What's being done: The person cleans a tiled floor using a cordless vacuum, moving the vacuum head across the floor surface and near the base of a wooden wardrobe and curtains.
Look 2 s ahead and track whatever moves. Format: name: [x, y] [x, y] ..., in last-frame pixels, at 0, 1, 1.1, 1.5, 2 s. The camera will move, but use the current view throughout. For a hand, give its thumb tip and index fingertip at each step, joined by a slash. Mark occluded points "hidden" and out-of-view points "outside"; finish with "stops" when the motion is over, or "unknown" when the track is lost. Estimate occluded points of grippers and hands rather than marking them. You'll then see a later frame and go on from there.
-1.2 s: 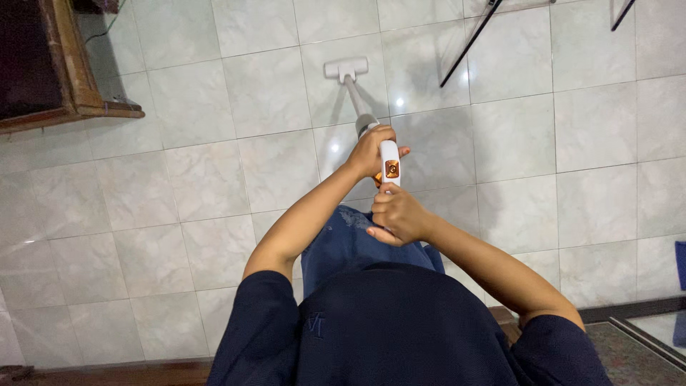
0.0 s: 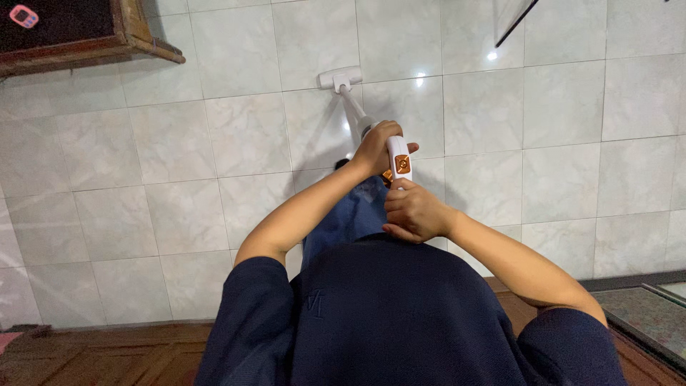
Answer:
white cordless stick vacuum: [368, 127] [324, 28] [324, 21] outside outside
left hand: [418, 149]/[395, 146] [362, 74]/[348, 68] [364, 71]/[350, 65] [361, 44]/[352, 32] outside
right hand: [386, 231]/[402, 226] [312, 136]/[331, 136] [311, 130]/[331, 131] [307, 94]/[329, 94] outside

